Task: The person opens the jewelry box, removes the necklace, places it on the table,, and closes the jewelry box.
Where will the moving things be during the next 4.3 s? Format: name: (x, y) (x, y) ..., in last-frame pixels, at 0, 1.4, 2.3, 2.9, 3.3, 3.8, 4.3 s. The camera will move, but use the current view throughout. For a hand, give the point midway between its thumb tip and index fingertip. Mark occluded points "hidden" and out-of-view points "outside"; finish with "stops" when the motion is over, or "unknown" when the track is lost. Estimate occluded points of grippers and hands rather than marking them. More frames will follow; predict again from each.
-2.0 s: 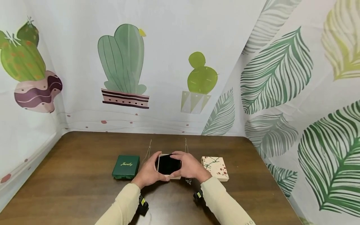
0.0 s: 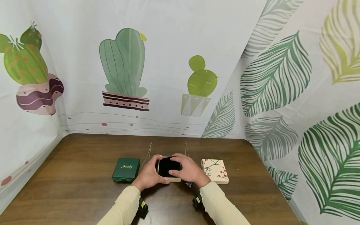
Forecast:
right hand: (171, 165) (171, 168) (171, 169) (171, 170) (173, 170) (173, 169) (179, 166)

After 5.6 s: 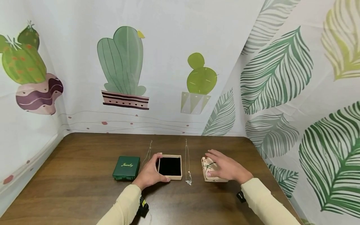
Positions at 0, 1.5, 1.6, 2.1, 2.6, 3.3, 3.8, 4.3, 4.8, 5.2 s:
cream floral box lid: (215, 168) (216, 167) (216, 167) (214, 166) (213, 164) (208, 163) (201, 162) (195, 162) (189, 163) (183, 164)
right hand: (208, 165) (220, 170) (219, 170) (218, 168) (218, 167) (213, 165) unknown

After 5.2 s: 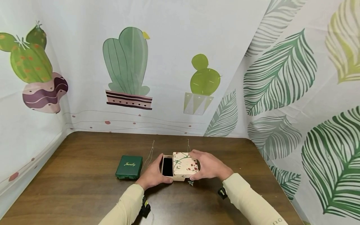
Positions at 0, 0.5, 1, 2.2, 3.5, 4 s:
cream floral box lid: (186, 164) (180, 164) (177, 164) (174, 165) stops
right hand: (191, 166) (185, 166) (182, 166) (178, 166) stops

